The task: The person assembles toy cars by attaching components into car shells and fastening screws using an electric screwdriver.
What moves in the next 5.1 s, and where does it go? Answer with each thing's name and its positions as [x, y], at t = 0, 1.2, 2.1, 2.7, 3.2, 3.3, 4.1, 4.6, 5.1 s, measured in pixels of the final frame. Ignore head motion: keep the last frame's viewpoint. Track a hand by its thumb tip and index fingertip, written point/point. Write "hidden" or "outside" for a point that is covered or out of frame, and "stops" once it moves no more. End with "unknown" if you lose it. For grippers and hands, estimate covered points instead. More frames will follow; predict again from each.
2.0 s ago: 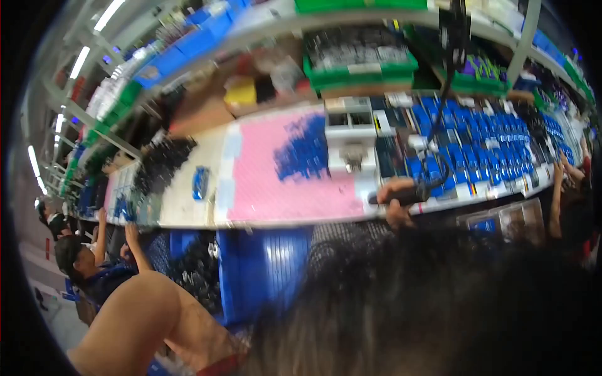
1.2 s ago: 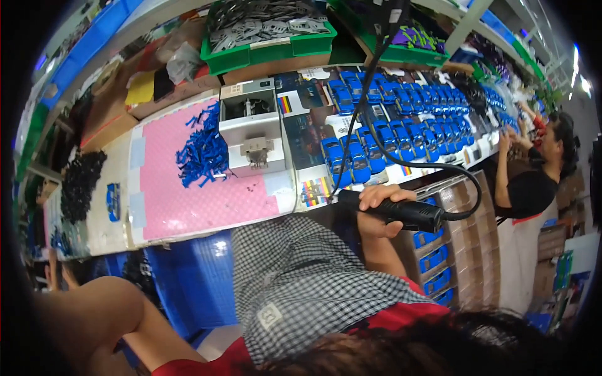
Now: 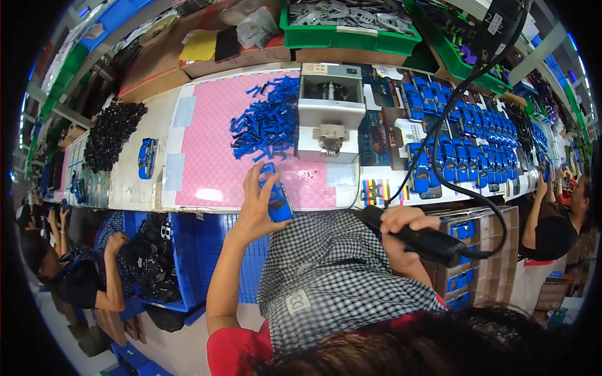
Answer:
black electric screwdriver: [414, 236] [375, 221] [376, 221] [370, 184] [376, 191] [380, 202] [400, 236] stops
small blue plastic spoiler: hidden [260, 154] [272, 159] hidden hidden hidden hidden hidden hidden
left hand: [289, 221]/[279, 174] [259, 159]/[255, 156] [267, 162]/[267, 158] [293, 204]/[291, 186] [313, 217]/[314, 204] [315, 216]/[317, 203] [319, 225]/[323, 220] [318, 228]/[319, 222] [321, 230]/[318, 226]
right hand: [409, 265]/[416, 224] [358, 246]/[369, 208] [360, 249]/[369, 208] [357, 207]/[363, 172] [391, 224]/[381, 179] [400, 240]/[389, 192] [420, 276]/[414, 226] [421, 282]/[414, 233] [414, 281]/[409, 234]

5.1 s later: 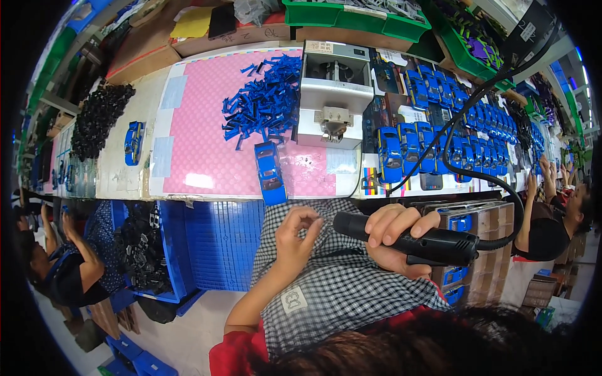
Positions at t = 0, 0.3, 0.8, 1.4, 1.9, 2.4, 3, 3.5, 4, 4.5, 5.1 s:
black electric screwdriver: [407, 238] [405, 239] [404, 240] [401, 244] [411, 236] [415, 224] [347, 194] [333, 186] [330, 183] [329, 205] [387, 183]
blue toy car shell: [270, 173] [270, 173] [270, 173] [270, 173] [273, 166] [289, 222] [299, 227] [300, 227] [297, 228] [301, 227] [264, 198]
left hand: [318, 221]/[315, 217] [316, 222]/[314, 217] [314, 222]/[314, 218] [312, 222]/[309, 203] [279, 178]/[270, 150] [274, 204]/[294, 196] [291, 211]/[306, 207] [293, 212]/[307, 207] [291, 211]/[307, 207] [294, 210]/[307, 205] [276, 205]/[261, 177]
right hand: [424, 282]/[420, 231] [424, 281]/[417, 231] [422, 283]/[414, 233] [412, 287]/[404, 238] [418, 283]/[415, 230] [429, 269]/[422, 211] [357, 229]/[345, 179] [337, 212]/[331, 171] [331, 216]/[326, 173] [334, 243]/[310, 201] [402, 215]/[388, 166]

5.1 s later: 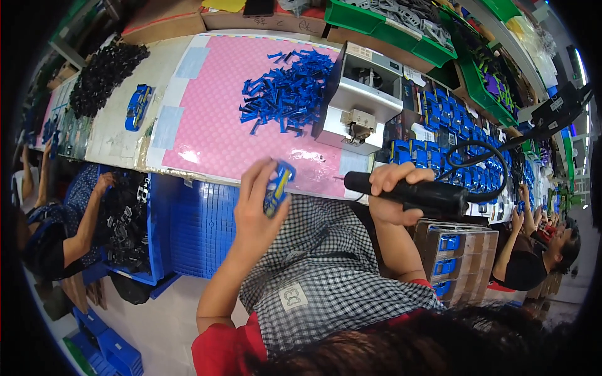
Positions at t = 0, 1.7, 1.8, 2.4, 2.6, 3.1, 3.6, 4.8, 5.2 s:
black electric screwdriver: [407, 192] [425, 240] [423, 239] [413, 250] [412, 244] [428, 224] [388, 199] [352, 193] [374, 179]
blue toy car shell: [277, 188] [263, 166] [263, 166] [263, 166] [263, 166] [279, 191] [302, 223] stops
left hand: [287, 197]/[278, 166] [322, 213]/[327, 209] [321, 214]/[327, 210] [320, 222]/[324, 218] [319, 221]/[321, 207] [282, 176]/[279, 163] [289, 203]/[307, 204] [294, 205]/[308, 209] [290, 203]/[303, 207]
right hand: [419, 222]/[409, 176] [443, 283]/[440, 234] [440, 284]/[435, 234] [422, 288]/[412, 246] [419, 284]/[410, 241] [435, 271]/[433, 216] [399, 239]/[384, 187] [342, 222]/[334, 183] [388, 202]/[366, 170]

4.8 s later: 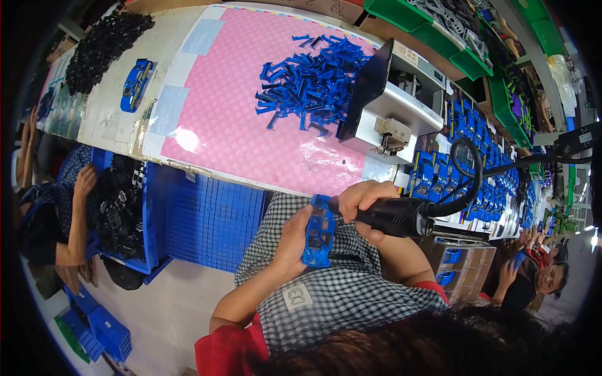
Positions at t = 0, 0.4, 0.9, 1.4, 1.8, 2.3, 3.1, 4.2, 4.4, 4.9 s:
black electric screwdriver: [384, 213] [407, 200] [422, 212] [428, 230] [458, 249] [459, 253] [445, 253] [416, 226] [417, 221] [395, 208]
blue toy car shell: [320, 231] [317, 231] [181, 100] [148, 92] stops
blue toy car shell: [420, 174] [420, 174] [420, 174] [420, 174] [420, 174] [416, 176] [414, 166] [297, 164] [298, 170] [298, 170]
left hand: [308, 207]/[322, 212] [304, 206]/[317, 210] [192, 104]/[182, 83] [217, 94]/[214, 68] [399, 192]/[418, 172] [404, 198]/[427, 167] [408, 175]/[415, 146] [298, 163]/[289, 132] [274, 122]/[267, 111] [271, 121]/[270, 114]
right hand: [371, 245]/[364, 199] [418, 227]/[398, 187] [414, 227]/[418, 194] [416, 248]/[427, 214] [451, 256]/[459, 232] [455, 263]/[460, 238] [427, 259]/[445, 238] [408, 251]/[416, 212] [394, 239]/[407, 201] [386, 234]/[393, 201]

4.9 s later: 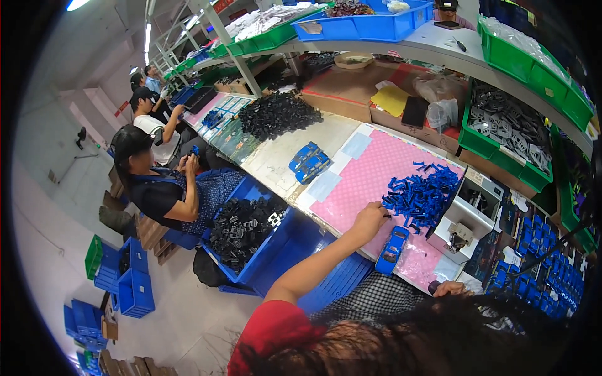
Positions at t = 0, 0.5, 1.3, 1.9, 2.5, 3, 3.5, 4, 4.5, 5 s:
black electric screwdriver: [450, 296] [450, 311] [448, 313] [460, 273] [472, 303] [474, 302] [475, 315] [468, 331] [463, 331] [462, 331]
small blue plastic spoiler: [387, 214] [400, 226] [401, 228] hidden hidden hidden hidden hidden hidden hidden
left hand: [387, 219]/[388, 214] [397, 231]/[401, 227] [395, 228]/[399, 225] [397, 249]/[402, 241] [422, 275]/[429, 266] [425, 274]/[430, 266] [423, 288]/[428, 281] [412, 293]/[417, 290] stops
right hand: [435, 314]/[451, 292] [426, 317]/[450, 296] [424, 322]/[449, 299] [448, 283]/[460, 262] [463, 329]/[480, 295] [463, 325]/[480, 293] [465, 345]/[482, 309] [456, 367]/[478, 328] [452, 365]/[473, 327] [447, 363]/[471, 327]

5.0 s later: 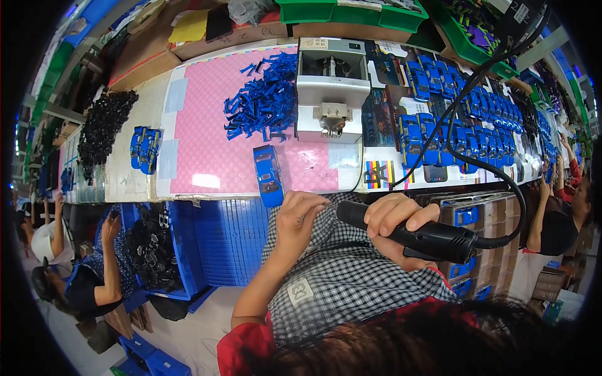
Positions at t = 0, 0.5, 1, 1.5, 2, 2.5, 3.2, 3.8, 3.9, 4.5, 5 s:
black electric screwdriver: [407, 232] [408, 224] [404, 223] [371, 206] [342, 188] [344, 192] [332, 178] [325, 175] [321, 179] [334, 190] [356, 158]
blue toy car shell: [268, 176] [270, 168] [266, 169] [301, 223] [300, 224] [298, 231] [302, 218] [301, 218] [301, 218] [303, 216] [260, 167]
left hand: [322, 208]/[325, 201] [292, 176]/[270, 151] [275, 176]/[265, 153] [287, 205]/[303, 203] [290, 205]/[305, 204] [289, 208]/[306, 206] [290, 197]/[310, 198] [289, 198]/[310, 198] [289, 198]/[310, 197] [292, 198]/[309, 198] [273, 174]/[263, 158]
right hand: [416, 276]/[417, 223] [416, 273]/[414, 218] [408, 264]/[409, 210] [381, 250]/[373, 194] [351, 221]/[339, 172] [361, 232]/[344, 179] [336, 210]/[329, 164] [325, 205]/[321, 163] [318, 213]/[311, 169] [350, 230]/[331, 183] [365, 175]/[357, 141]

